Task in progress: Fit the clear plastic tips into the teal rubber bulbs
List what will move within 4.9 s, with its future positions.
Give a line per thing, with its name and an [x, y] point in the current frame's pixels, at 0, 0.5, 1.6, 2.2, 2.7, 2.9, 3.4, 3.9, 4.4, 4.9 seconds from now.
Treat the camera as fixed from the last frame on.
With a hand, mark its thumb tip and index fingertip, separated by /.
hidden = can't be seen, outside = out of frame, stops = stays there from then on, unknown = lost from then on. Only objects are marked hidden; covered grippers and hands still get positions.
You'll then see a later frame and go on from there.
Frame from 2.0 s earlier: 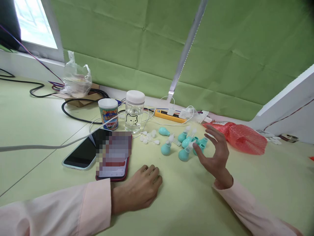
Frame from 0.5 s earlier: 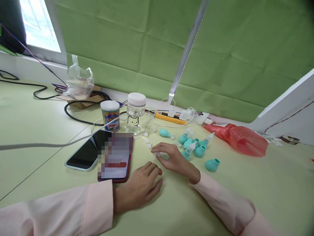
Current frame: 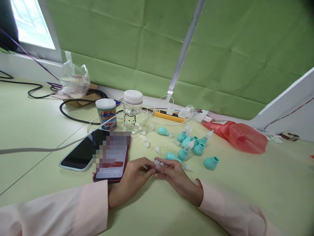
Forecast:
teal rubber bulb: [210, 163] [210, 163] [210, 163] [210, 163] [210, 163] [210, 164] [164, 179] [163, 174] [165, 174] [165, 171]
clear plastic connector: [158, 165] [159, 170] [160, 174] [158, 174] [152, 167] [153, 168] [150, 166] [150, 165] stops
left hand: [157, 169]/[158, 170] [157, 170]/[158, 170] [162, 171]/[159, 168] [160, 168]/[160, 168] [160, 167]/[160, 168] [161, 170]/[159, 168] [155, 166]/[156, 159] [149, 162]/[148, 162] [151, 160]/[153, 166] [155, 165]/[153, 178]
right hand: [157, 166]/[154, 159] [153, 177]/[155, 170] [154, 179]/[152, 178] [153, 180]/[153, 179] [210, 161]/[216, 151] [210, 171]/[213, 167] [164, 191]/[172, 181] [165, 185]/[159, 170] [162, 180]/[162, 168] [161, 172]/[158, 167]

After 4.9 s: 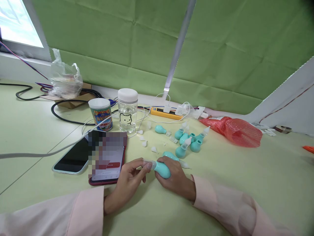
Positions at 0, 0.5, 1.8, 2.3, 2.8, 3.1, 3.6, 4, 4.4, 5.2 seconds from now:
teal rubber bulb: [162, 170] [165, 172] [143, 176] [141, 173] [141, 175] [142, 174] [142, 177] [141, 180] [141, 181] [156, 136]
clear plastic connector: [150, 165] [152, 169] [146, 168] [152, 164] [153, 167] [153, 167] [153, 169] [154, 173] [153, 173] [164, 130]
translucent white nozzle tip: [154, 149] [154, 149] hidden [158, 149] [159, 162] [159, 163] [160, 166] [161, 169] [160, 170] [169, 126]
left hand: [152, 164]/[151, 177] [155, 167]/[152, 185] [152, 170]/[150, 167] [154, 169]/[155, 163] [156, 171]/[158, 173] [156, 171]/[159, 173] [156, 172]/[150, 186] [157, 176]/[157, 186] [156, 176]/[161, 177] [146, 165]/[149, 152]
right hand: [159, 171]/[156, 166] [160, 178]/[160, 174] [156, 153]/[155, 154] [163, 153]/[162, 152] [163, 161]/[159, 160] [161, 164]/[158, 161] [163, 170]/[158, 164] [166, 174]/[159, 170] [163, 174]/[156, 168] [168, 124]/[169, 128]

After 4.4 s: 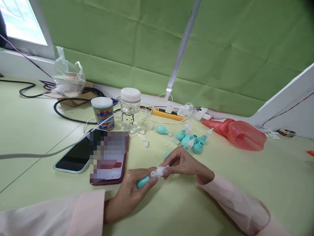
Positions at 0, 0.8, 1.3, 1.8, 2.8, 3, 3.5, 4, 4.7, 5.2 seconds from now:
teal rubber bulb: [143, 182] [159, 137] stops
clear plastic connector: [155, 174] [167, 131] [163, 131] stops
translucent white nozzle tip: [161, 171] [172, 127] hidden hidden [165, 127] stops
clear plastic connector: [175, 140] [175, 140] hidden hidden hidden hidden hidden [155, 163] [152, 168] [150, 166]
translucent white nozzle tip: [146, 144] [146, 144] [146, 144] [146, 144] [144, 156] hidden hidden hidden hidden hidden
left hand: [158, 178]/[162, 178] [148, 165]/[150, 152] [152, 170]/[156, 169] [153, 175]/[157, 177] [149, 160]/[145, 152] [152, 165]/[148, 152] [153, 171]/[153, 168] [157, 168]/[156, 159] [157, 174]/[155, 163] [156, 169]/[157, 162]
right hand: [165, 176]/[158, 169] [172, 125]/[172, 129] [164, 125]/[165, 118] [159, 144]/[152, 139] [168, 147]/[169, 144] [177, 141]/[177, 140] [176, 142]/[171, 140] [154, 169]/[151, 158] [169, 149]/[168, 141] [170, 146]/[169, 147]

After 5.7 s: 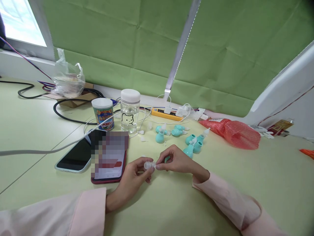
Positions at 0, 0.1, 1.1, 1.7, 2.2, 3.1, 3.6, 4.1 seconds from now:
teal rubber bulb: [190, 139] [190, 139] [190, 139] [190, 139] [190, 139] [190, 139] [191, 139] [182, 132]
clear plastic connector: [149, 166] [148, 165] [148, 164] [151, 168] [150, 169] [156, 180] hidden hidden
left hand: [156, 167]/[155, 163] [156, 166]/[156, 163] [155, 166]/[155, 165] [154, 165]/[150, 171] [153, 164]/[151, 168] [156, 182]/[160, 177] [151, 180]/[158, 181] [148, 183]/[157, 173]
right hand: [156, 167]/[155, 167] [155, 168]/[155, 166] [154, 166]/[153, 166] [153, 172]/[150, 169] [152, 176]/[150, 172] [200, 137]/[199, 131] [190, 138]/[190, 134] [186, 133]/[185, 130]

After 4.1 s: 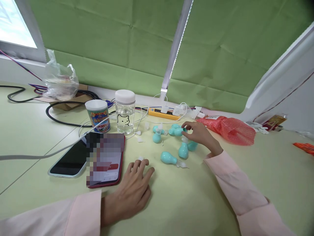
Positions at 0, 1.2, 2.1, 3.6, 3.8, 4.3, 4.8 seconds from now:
teal rubber bulb: [179, 132] [167, 170] [159, 181] [156, 186] [156, 185] [153, 171] [134, 175]
clear plastic connector: hidden [143, 174] [146, 178] hidden hidden [145, 159] [146, 164]
left hand: [146, 184]/[155, 174] [153, 175]/[152, 171] [140, 172]/[145, 177] [138, 179]/[149, 184] [139, 180]/[150, 184] [147, 163]/[147, 161] [146, 173]/[149, 165]
right hand: [183, 132]/[182, 129] [162, 175]/[162, 167] [153, 188]/[154, 181] [148, 204]/[149, 193] [146, 201]/[147, 184] [147, 184]/[148, 158] unknown

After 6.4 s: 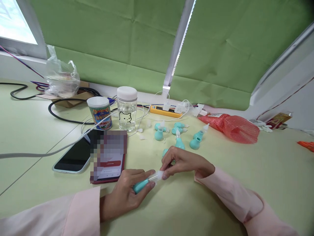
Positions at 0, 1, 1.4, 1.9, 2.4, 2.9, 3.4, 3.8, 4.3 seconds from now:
teal rubber bulb: [141, 186] [191, 134] [187, 132] [185, 137] stops
clear plastic connector: [153, 178] [194, 126] [194, 127] [189, 130] hidden hidden hidden hidden hidden
translucent white nozzle tip: [159, 176] [196, 122] [197, 123] [193, 126] hidden hidden hidden hidden hidden
left hand: [152, 183]/[158, 174] [149, 181]/[158, 178] [149, 181]/[158, 181] [149, 182]/[158, 183] [149, 183]/[158, 183] [150, 183]/[158, 185] [150, 183]/[158, 185] [149, 183]/[159, 185] [149, 176]/[156, 174]
right hand: [164, 180]/[160, 179] [197, 121]/[196, 124] [198, 123]/[196, 126] [192, 124]/[193, 128] [168, 138]/[164, 139] [170, 140]/[168, 143] [146, 148]/[147, 150] [146, 127]/[144, 124] [146, 133]/[143, 132]

